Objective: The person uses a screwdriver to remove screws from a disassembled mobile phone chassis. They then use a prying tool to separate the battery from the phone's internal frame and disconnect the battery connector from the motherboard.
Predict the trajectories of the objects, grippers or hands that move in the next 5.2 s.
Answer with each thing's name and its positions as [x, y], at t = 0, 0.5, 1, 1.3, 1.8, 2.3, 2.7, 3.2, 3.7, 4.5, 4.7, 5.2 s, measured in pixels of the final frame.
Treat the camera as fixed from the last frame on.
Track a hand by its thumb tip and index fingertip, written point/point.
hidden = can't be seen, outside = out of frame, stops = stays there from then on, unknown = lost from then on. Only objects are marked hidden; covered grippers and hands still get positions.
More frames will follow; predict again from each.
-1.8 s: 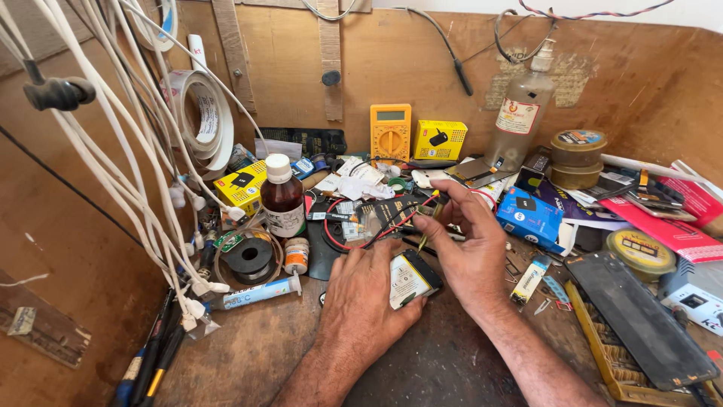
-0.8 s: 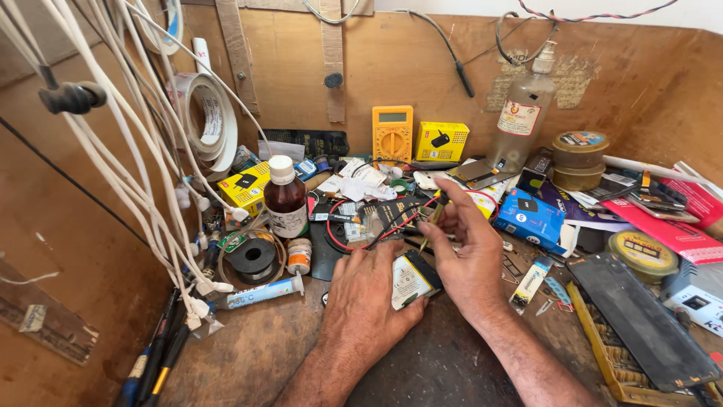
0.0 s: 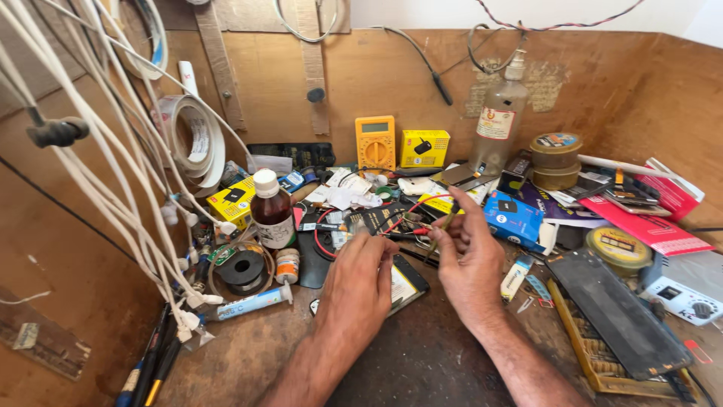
yellow-green precision screwdriver: [443, 230] [448, 229] [450, 230] [453, 229] [458, 229] [469, 224] [468, 225] [469, 224] [471, 224] [451, 220] [436, 220] [418, 222]
left hand: [396, 263]/[390, 250] [401, 256]/[394, 257] [391, 266]/[393, 250] [390, 274]/[392, 252] [390, 270]/[397, 253] [431, 284]/[432, 278] [444, 287]/[432, 281] [432, 284]/[433, 267] [437, 283]/[439, 268] [411, 312]/[379, 257] [411, 313]/[379, 264] [410, 312]/[378, 266]
right hand: [439, 233]/[453, 191] [442, 232]/[458, 191] [444, 233]/[461, 192] [448, 231]/[467, 191] [452, 227]/[474, 191] [465, 222]/[489, 188] [465, 222]/[489, 188] [464, 222]/[489, 189] [466, 222]/[490, 190] [441, 229]/[468, 183] [425, 228]/[450, 182] [410, 231]/[428, 186]

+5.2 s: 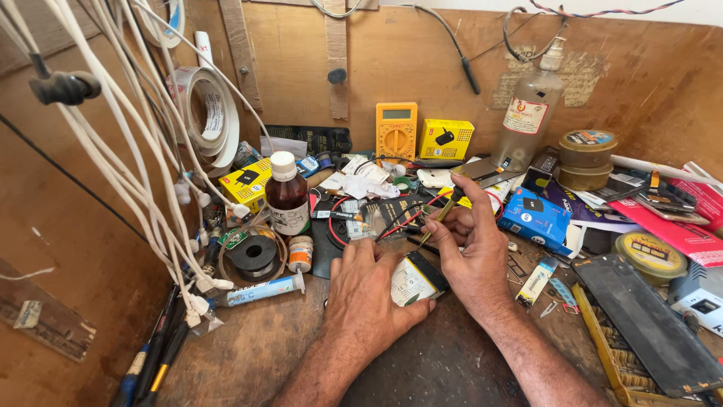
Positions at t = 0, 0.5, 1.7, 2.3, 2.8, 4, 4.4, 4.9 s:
yellow-green precision screwdriver: [442, 216] [429, 216] [427, 214] [431, 216] [432, 220] [447, 222] stops
left hand: [428, 310]/[395, 260] [427, 310]/[396, 260] [427, 310]/[393, 263] [427, 309]/[393, 259] [428, 310]/[394, 260] [428, 308]/[398, 257] [428, 308]/[395, 258] [418, 274]/[400, 248]
right hand: [432, 225]/[455, 178] [413, 229]/[433, 179] [415, 220]/[431, 179] [432, 212]/[441, 174] [425, 213]/[438, 177] [447, 222]/[458, 184] [441, 224]/[459, 182] [436, 225]/[450, 184]

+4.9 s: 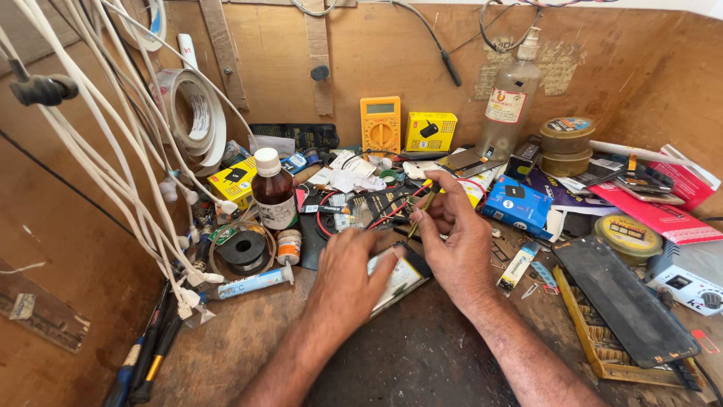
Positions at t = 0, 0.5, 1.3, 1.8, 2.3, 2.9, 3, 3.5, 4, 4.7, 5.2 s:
yellow-green precision screwdriver: [424, 208] [434, 209] [439, 208] [447, 209] [448, 210] [455, 205] [456, 205] [449, 218] [442, 228] stops
black plastic phone bottom cover: [415, 260] [418, 259] [418, 259] [418, 259] [418, 259] [418, 259] [417, 252] [412, 234] [409, 224] [418, 234] [420, 240]
left hand: [402, 261]/[385, 237] [390, 234]/[410, 206] [390, 237]/[410, 208] [391, 238]/[412, 209] [384, 243]/[408, 209] [387, 237]/[407, 209] [387, 234]/[404, 207] [386, 218]/[386, 191] [392, 214]/[391, 186] [407, 227]/[406, 198] [405, 226]/[399, 196]
right hand: [418, 213]/[429, 173] [427, 212]/[443, 172] [435, 207]/[457, 169] [443, 208]/[462, 173] [443, 208]/[463, 173] [449, 207]/[477, 171] [448, 205]/[477, 170] [446, 209]/[455, 179] [414, 225]/[417, 231] [423, 234]/[431, 243] [421, 235]/[432, 244]

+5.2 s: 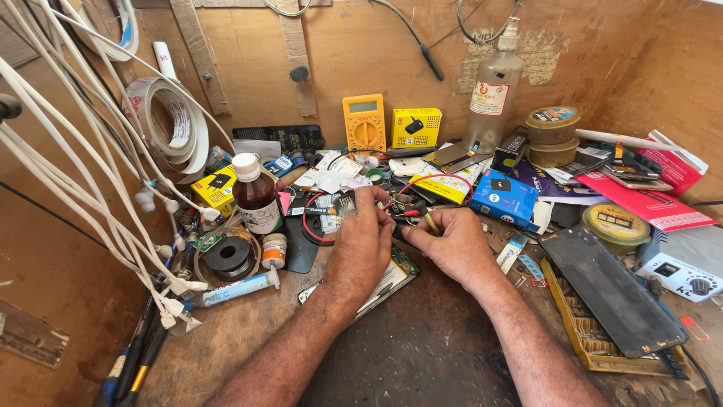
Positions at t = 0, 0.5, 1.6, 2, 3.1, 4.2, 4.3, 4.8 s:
opened smartphone with white battery: [360, 284] [364, 280] [363, 262] [384, 207] [345, 205] [342, 211] [342, 212] [336, 205]
yellow-green precision screwdriver: [433, 225] [430, 228] [429, 229] [459, 221] [440, 199] stops
left hand: [389, 225]/[382, 195] [409, 292]/[370, 239] [394, 288]/[370, 223] [374, 210]/[328, 193] [359, 219]/[344, 193] [353, 219]/[344, 195] [353, 220]/[344, 196] [365, 225]/[336, 194]
right hand: [407, 233]/[419, 242] [411, 237]/[420, 234] [391, 250]/[398, 240] [423, 210]/[427, 206] [434, 192]/[422, 201] [426, 202]/[421, 201] [426, 201]/[420, 201] [419, 206]/[416, 201]

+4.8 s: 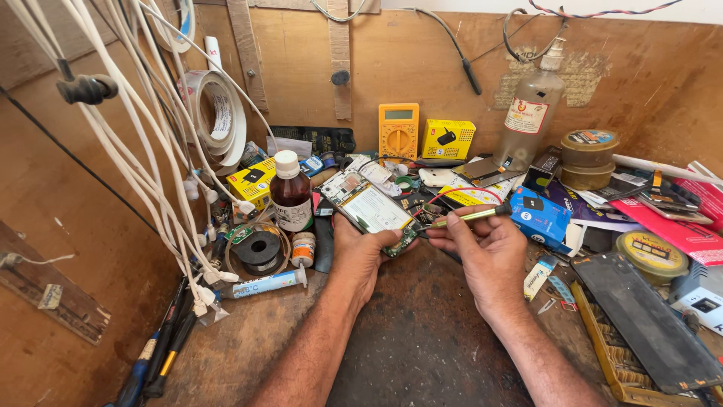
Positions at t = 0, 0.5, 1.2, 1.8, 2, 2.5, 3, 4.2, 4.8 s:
opened smartphone with white battery: [372, 209] [372, 210] [366, 211] [365, 212] [365, 211] [383, 211] [393, 218] [378, 212] [378, 209]
yellow-green precision screwdriver: [471, 216] [467, 218] [484, 213] [511, 241] [467, 252] [420, 248] stops
black tweezers (prying tool): hidden hidden hidden [466, 239] [466, 239] [466, 239] [472, 242] [468, 221] [469, 232]
left hand: [397, 232]/[369, 198] [397, 231]/[369, 197] [392, 230]/[364, 194] [366, 206]/[359, 194] [367, 206]/[361, 195] [390, 219]/[378, 197] [360, 193]/[398, 196] [396, 223]/[372, 192] [401, 235]/[371, 192]
right hand: [454, 217]/[451, 213] [447, 220]/[444, 213] [468, 208]/[469, 199] [497, 244]/[507, 240] [465, 264]/[473, 255] [478, 254]/[481, 247] [485, 253]/[490, 246] [443, 217]/[448, 214] [442, 232]/[446, 225]

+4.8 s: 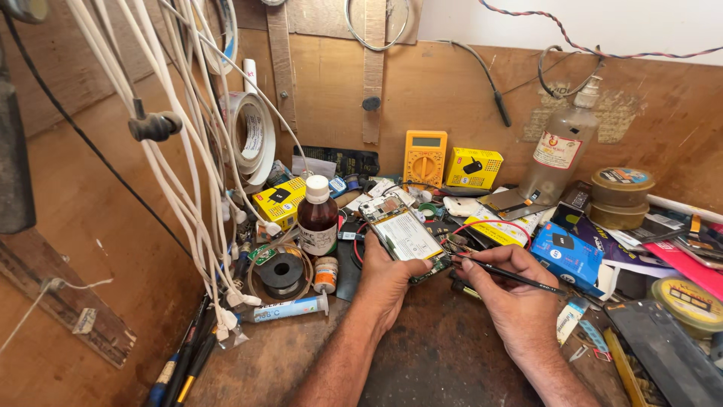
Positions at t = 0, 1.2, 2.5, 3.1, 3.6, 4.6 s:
black tweezers (prying tool): [508, 274] [495, 284] [503, 278] [504, 278] [503, 279] [514, 271]
right hand: [471, 265]/[475, 258] [455, 272]/[459, 263] [459, 267]/[463, 262] [458, 267]/[462, 261] [460, 267]/[462, 259] [472, 260]/[475, 252]

